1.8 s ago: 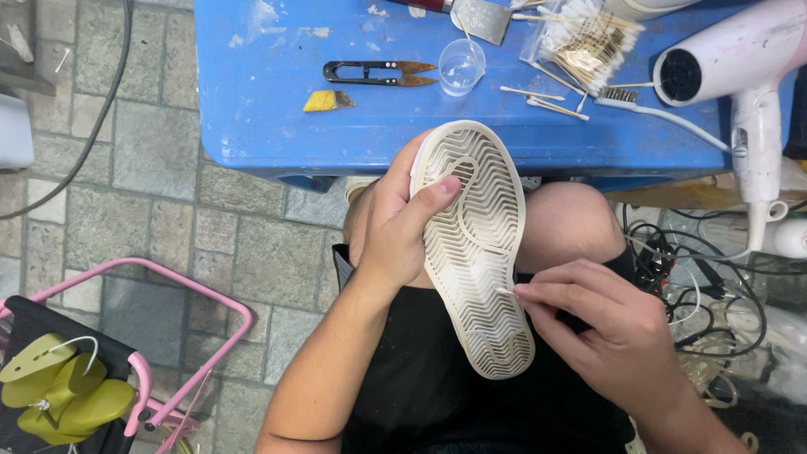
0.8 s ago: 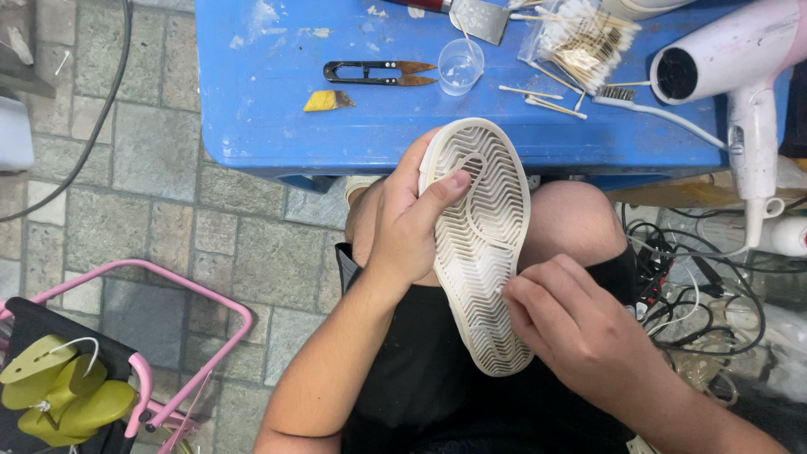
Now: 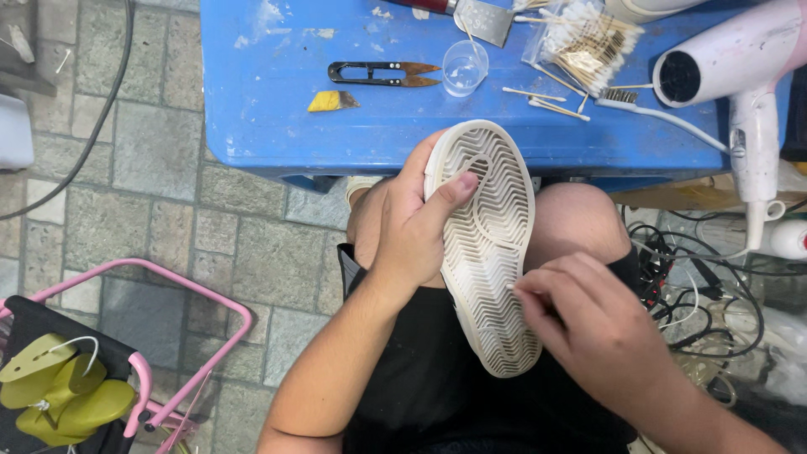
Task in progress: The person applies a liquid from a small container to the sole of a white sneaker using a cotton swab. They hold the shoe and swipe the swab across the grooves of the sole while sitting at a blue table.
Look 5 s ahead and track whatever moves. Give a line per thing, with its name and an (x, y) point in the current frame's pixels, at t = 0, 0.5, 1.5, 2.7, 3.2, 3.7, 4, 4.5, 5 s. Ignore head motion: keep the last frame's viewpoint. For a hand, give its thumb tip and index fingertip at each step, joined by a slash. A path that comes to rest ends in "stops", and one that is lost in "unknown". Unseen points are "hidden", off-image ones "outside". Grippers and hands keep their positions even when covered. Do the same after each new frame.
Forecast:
white sneaker with herringbone sole: (484, 248) (455, 246) (474, 248) (485, 251) stops
wooden cotton swab: (514, 289) (514, 289) (514, 288) (496, 307) (510, 303) (496, 301) (494, 300) (487, 298) (505, 282)
left hand: (470, 179)/(467, 134) (441, 188)/(441, 138) (455, 183)/(453, 137) (475, 183)/(473, 142) (478, 183)/(475, 143) (475, 183)/(473, 142) (479, 181)/(475, 141) stops
right hand: (520, 302)/(528, 286) (460, 59)/(473, 47) (517, 295)/(530, 286) (499, 317)/(505, 301) (509, 317)/(517, 303) (508, 315)/(502, 298) (500, 319)/(503, 309) (512, 315)/(494, 291) (503, 327)/(479, 302)

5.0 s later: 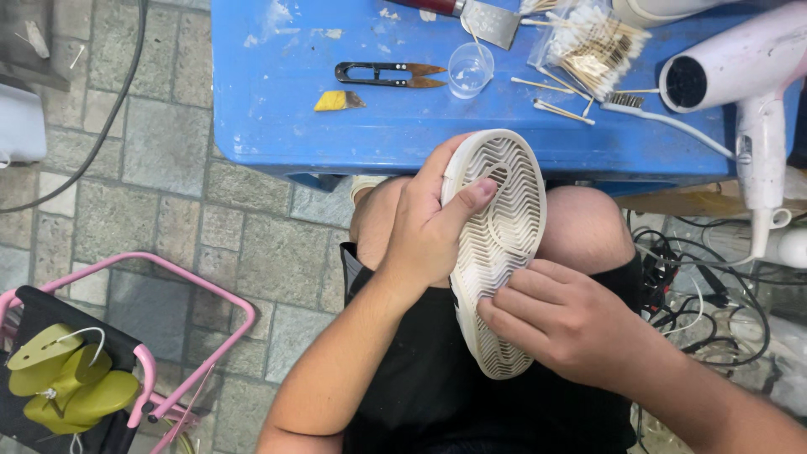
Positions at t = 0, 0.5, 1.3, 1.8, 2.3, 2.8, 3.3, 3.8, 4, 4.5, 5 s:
white sneaker with herringbone sole: (493, 253) (477, 247) (403, 237) (400, 234) (401, 233) (409, 223) (405, 222) (416, 224) (457, 232) (493, 244) (493, 245)
wooden cotton swab: (510, 284) (532, 268) (531, 21) (504, 43) stops
wooden cotton swab: (542, 84) (542, 84) (542, 84) (542, 84) (518, 68) (488, 46) (480, 64) (518, 107) (544, 253) (535, 297) (533, 297)
left hand: (488, 183)/(486, 140) (458, 177)/(469, 131) (360, 159)/(377, 110) (354, 170)/(370, 119) (360, 160)/(374, 110) (374, 141)/(385, 95) (371, 133)/(380, 85) (374, 151)/(383, 109) (426, 160)/(432, 116) (477, 171)/(479, 126) (476, 171)/(478, 126)
right hand: (507, 328)/(483, 303) (535, 271)/(543, 258) (533, 32)/(540, 25) (534, 56)/(533, 47) (534, 41)/(547, 37) (493, 30)/(492, 26) (484, 46)/(486, 42) (535, 102)/(566, 95) (564, 257)/(570, 234) (561, 319)/(559, 293) (556, 315)/(561, 295)

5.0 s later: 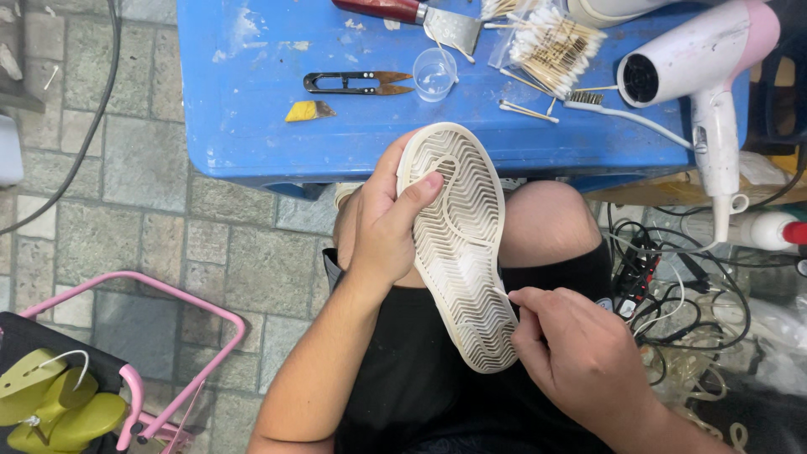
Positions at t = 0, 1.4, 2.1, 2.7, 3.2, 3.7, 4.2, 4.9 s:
white sneaker with herringbone sole: (456, 247) (461, 251) (465, 251) (462, 251) (461, 248) (465, 249) (471, 251) (474, 250)
wooden cotton swab: (506, 295) (495, 288) (488, 296) (481, 302) (464, 299) (466, 299) hidden hidden
left hand: (434, 177)/(435, 133) (443, 180)/(444, 136) (452, 182)/(454, 138) (445, 180)/(447, 138) (446, 178)/(447, 136) (451, 178)/(452, 133) (457, 179)/(460, 135) (471, 171)/(473, 125)
right hand: (520, 312)/(522, 292) (506, 303)/(500, 284) (511, 315)/(488, 296) (500, 325)/(489, 307) (474, 312)/(477, 302) (479, 312)/(473, 297) (491, 312)/(471, 298) (488, 315)/(472, 305)

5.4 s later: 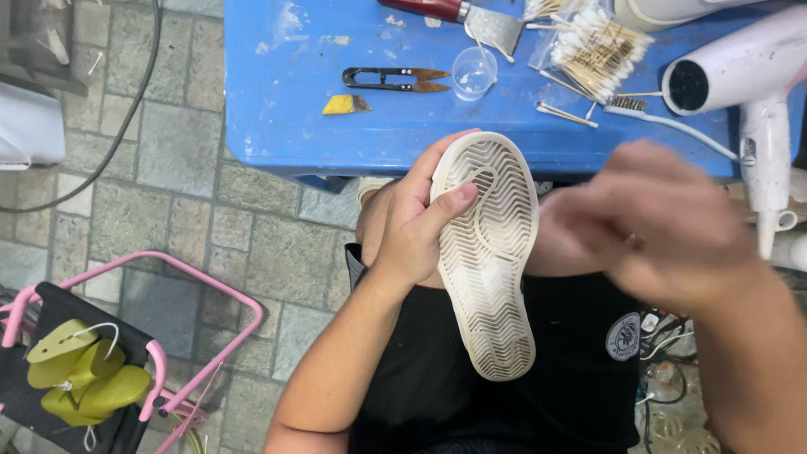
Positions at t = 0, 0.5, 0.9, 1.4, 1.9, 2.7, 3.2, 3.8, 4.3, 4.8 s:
wooden cotton swab: hidden (470, 79) (523, 95) (550, 315) (522, 299) (514, 301) (516, 304) (518, 308) (506, 311) (505, 313)
left hand: (479, 179)/(486, 123) (457, 199)/(471, 131) (447, 192)/(449, 133) (459, 181)/(455, 129) (459, 184)/(455, 130) (466, 186)/(467, 132) (481, 183)/(483, 131) stops
right hand: (554, 219)/(552, 199) (476, 78)/(481, 77) (533, 104)/(542, 93) (540, 318)/(544, 300) (528, 317)/(533, 300) (521, 312)/(524, 300) (543, 318)/(520, 299) (527, 324)/(529, 311) (510, 318)/(513, 307) (515, 325)/(512, 313)

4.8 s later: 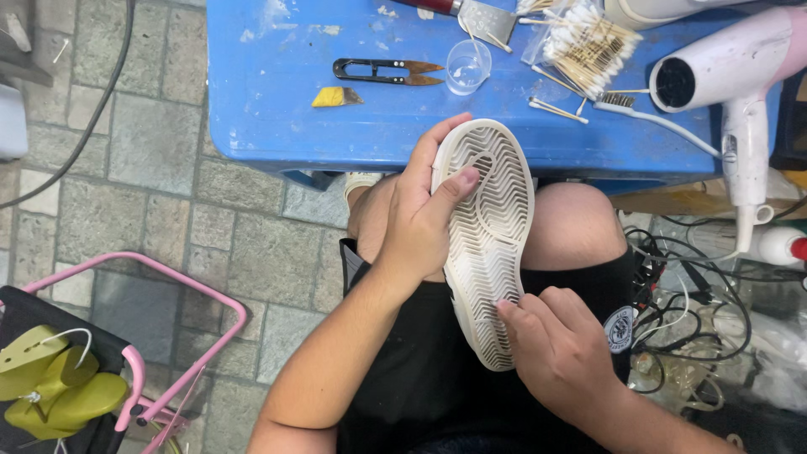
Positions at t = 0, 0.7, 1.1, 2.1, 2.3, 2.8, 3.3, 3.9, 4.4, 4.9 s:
white sneaker with herringbone sole: (484, 245) (484, 247) (487, 250) (490, 250) (490, 249) (454, 244) (437, 237) (470, 241) (473, 240) (478, 247)
wooden cotton swab: (497, 304) (491, 300) hidden hidden hidden (458, 71) (471, 61) (524, 288) (519, 292) (522, 298)
left hand: (473, 173)/(468, 120) (471, 173)/(468, 123) (476, 177)/(476, 125) (481, 176)/(479, 126) (482, 178)/(481, 125) (430, 184)/(429, 124) (402, 177)/(399, 120) (445, 172)/(443, 120) (448, 174)/(449, 120) (458, 176)/(458, 123)
right hand: (506, 316)/(503, 303) (496, 316)/(497, 309) (505, 323)/(488, 306) (513, 320)/(504, 310) (505, 326)/(495, 313) (466, 68)/(473, 62) (484, 67)/(486, 59) (532, 301)/(539, 285) (524, 306)/(528, 294) (527, 315)/(531, 301)

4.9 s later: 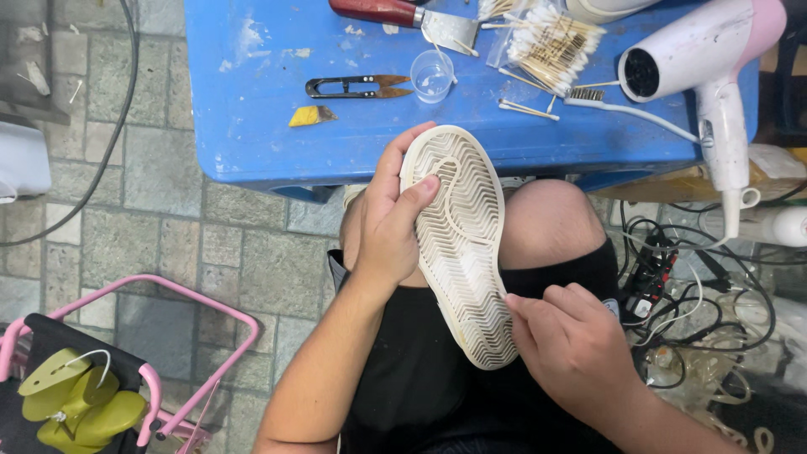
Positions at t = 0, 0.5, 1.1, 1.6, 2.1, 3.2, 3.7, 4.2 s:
wooden cotton swab: (506, 296) (493, 293) (489, 298) (486, 302) (486, 308) (480, 302) (471, 304) hidden
left hand: (433, 178)/(433, 127) (440, 177)/(442, 125) (447, 178)/(451, 126) (447, 178)/(448, 126) (443, 178)/(442, 127) (453, 175)/(451, 124) (452, 177)/(453, 127) (459, 178)/(461, 130)
right hand: (512, 314)/(513, 299) (522, 310)/(500, 292) (512, 315)/(492, 303) (518, 320)/(495, 306) (489, 318)/(487, 303) (486, 312)/(485, 300) (490, 312)/(477, 299) (493, 321)/(470, 303)

